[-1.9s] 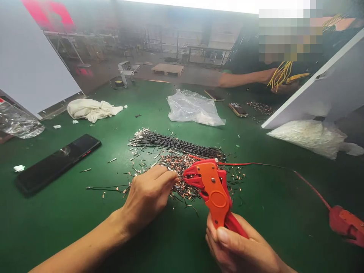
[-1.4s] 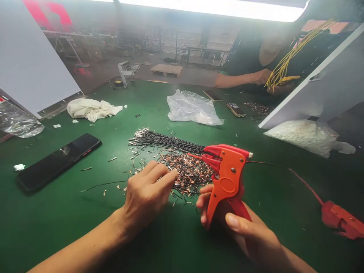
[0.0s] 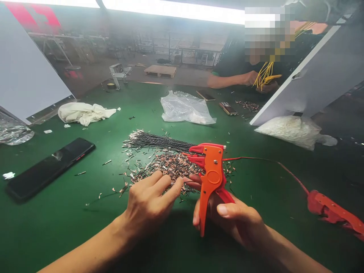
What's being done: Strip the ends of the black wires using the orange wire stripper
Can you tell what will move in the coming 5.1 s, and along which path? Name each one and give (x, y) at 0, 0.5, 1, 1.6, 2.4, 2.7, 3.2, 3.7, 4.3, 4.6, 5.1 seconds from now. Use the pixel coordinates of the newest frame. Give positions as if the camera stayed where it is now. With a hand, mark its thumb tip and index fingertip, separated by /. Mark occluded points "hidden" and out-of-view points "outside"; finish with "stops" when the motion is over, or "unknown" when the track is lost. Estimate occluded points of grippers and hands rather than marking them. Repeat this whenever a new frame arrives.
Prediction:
orange wire stripper: (213, 178) (220, 178) (214, 180) (224, 187) (211, 190) (211, 190) (213, 190) (210, 191) (211, 191) (211, 188) (224, 177)
thin black wire: (122, 189) (113, 190) (141, 201) (120, 191) (127, 202) (130, 199) (131, 199) (131, 200) (133, 202) (134, 197) (204, 203)
left hand: (173, 184)/(182, 182) (164, 176)/(169, 173) (200, 243)/(210, 246) (175, 190)/(182, 192) (191, 214)/(192, 201) (193, 213)/(194, 203) (194, 213)/(194, 202) (191, 206)/(191, 199) (191, 207)/(192, 202) (190, 204)/(192, 199) (188, 206)/(197, 203)
right hand: (219, 209)/(190, 182) (221, 214)/(198, 181) (233, 236)/(195, 188) (223, 234)/(202, 190) (211, 224)/(192, 208) (209, 221)/(196, 218) (207, 212)/(198, 216) (202, 210)/(202, 222) (206, 209)/(202, 224) (208, 207)/(208, 224) (224, 199)/(208, 190)

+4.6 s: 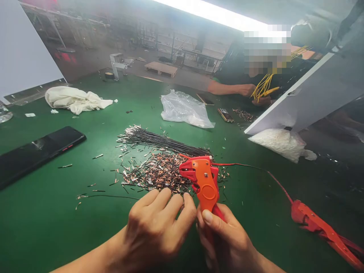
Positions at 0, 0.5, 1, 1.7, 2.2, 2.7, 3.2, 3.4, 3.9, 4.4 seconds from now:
orange wire stripper: (208, 193) (223, 182) (229, 186) (218, 200) (217, 203) (214, 205) (215, 207) (214, 203) (217, 201) (213, 204)
thin black wire: (129, 197) (202, 208) (165, 193) (97, 167) (98, 166) (102, 166) (104, 166) (106, 167) (116, 171) (106, 192)
left hand: (188, 208)/(189, 202) (186, 210)/(194, 207) (175, 190)/(184, 190) (162, 172)/(171, 173) (160, 172)/(173, 179) (160, 171)/(175, 177) (160, 172)/(175, 181) (166, 172)/(177, 180) (170, 181)/(179, 179) (171, 179)/(180, 182)
right hand: (204, 212)/(202, 229) (222, 204)/(206, 194) (231, 222)/(207, 206) (230, 246)/(202, 231) (229, 255)/(204, 244) (225, 259)/(204, 255) (222, 249)/(207, 252) (224, 241)/(208, 242) (224, 234)/(209, 241) (221, 236)/(201, 241)

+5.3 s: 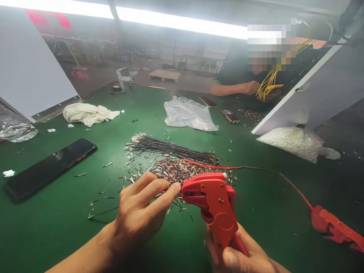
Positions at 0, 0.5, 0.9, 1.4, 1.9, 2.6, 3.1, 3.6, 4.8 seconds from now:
orange wire stripper: (221, 214) (224, 213) (219, 211) (215, 208) (215, 210) (217, 211) (220, 212) hidden (213, 210)
thin black wire: (111, 210) (113, 209) (115, 209) (112, 206) (113, 196) (112, 188) (117, 191) (116, 185) (109, 198)
left hand: (167, 190)/(179, 190) (173, 184)/(176, 182) (172, 183)/(179, 185) (168, 179)/(176, 183) (170, 180)/(179, 185) (167, 181)/(177, 186) (163, 184)/(177, 185) (167, 182)/(178, 185) (161, 184)/(174, 183)
right hand: (227, 260)/(218, 265) (223, 252)/(215, 260) (218, 241)/(214, 256) (221, 241)/(200, 249) (218, 241)/(201, 251) (218, 240)/(206, 258) (222, 255)/(215, 266) unknown

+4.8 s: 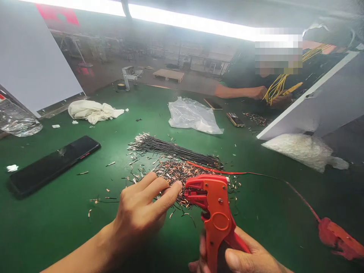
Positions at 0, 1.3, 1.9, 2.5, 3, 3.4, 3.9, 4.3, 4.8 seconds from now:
orange wire stripper: (219, 218) (221, 210) (219, 208) (223, 208) (224, 211) (228, 211) (222, 212) (222, 218) (223, 218)
thin black wire: (113, 200) (116, 209) (112, 213) (115, 211) (114, 205) (116, 206) (114, 215) (112, 220) (110, 219)
left hand: (166, 188)/(179, 187) (168, 188)/(181, 186) (168, 188)/(180, 186) (163, 188)/(179, 186) (164, 186)/(177, 185) (175, 191)/(180, 189) (167, 191)/(180, 195) (171, 194)/(177, 208) (174, 197)/(181, 208)
right hand: (236, 261)/(205, 257) (222, 235)/(219, 258) (229, 237)/(206, 246) (229, 233)/(214, 249) (228, 238)/(218, 263) (228, 237)/(223, 272) (227, 242)/(215, 268) (227, 251)/(209, 266) (228, 253)/outside

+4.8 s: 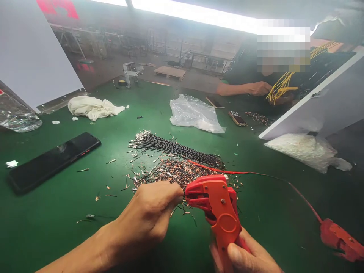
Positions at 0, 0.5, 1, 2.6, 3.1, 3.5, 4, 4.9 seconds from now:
orange wire stripper: (225, 218) (226, 210) (221, 214) hidden (186, 269) stops
thin black wire: (110, 218) (115, 215) (112, 216) (106, 187) (125, 194) (132, 218) (129, 230) (201, 212)
left hand: (175, 196)/(182, 208) (183, 197)/(186, 195) (180, 194)/(188, 199) (166, 176)/(170, 180) (179, 198)/(188, 203) (188, 215)/(196, 219) (199, 225)/(200, 226) (198, 219)/(193, 234)
right hand: (230, 254)/outside (229, 236)/(224, 270) (227, 242)/(211, 264) unknown

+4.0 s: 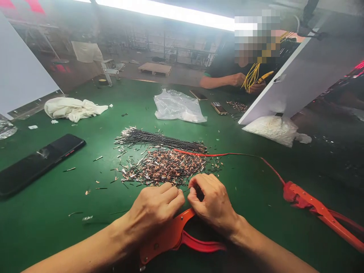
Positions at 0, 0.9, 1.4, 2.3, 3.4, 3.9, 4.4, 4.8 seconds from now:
orange wire stripper: (173, 237) (173, 237) (173, 237) (169, 235) (205, 169) (199, 185) (201, 195) (204, 182)
thin black wire: (118, 212) (184, 190) (91, 227) (88, 208) (125, 110) (98, 144) (107, 153) (126, 170)
left hand: (179, 197)/(182, 200) (179, 193)/(176, 207) (164, 186)/(168, 191) (156, 187)/(165, 178) (142, 148)/(141, 151) (143, 150)/(140, 152) (146, 153)/(150, 155) (158, 176)/(162, 179)
right hand: (195, 188)/(191, 193) (194, 182)/(190, 186) (202, 170)/(197, 171) (179, 228)/(177, 216) (220, 183)/(197, 175) (206, 221)/(179, 202) (202, 241)/(180, 225) (205, 217)/(187, 204)

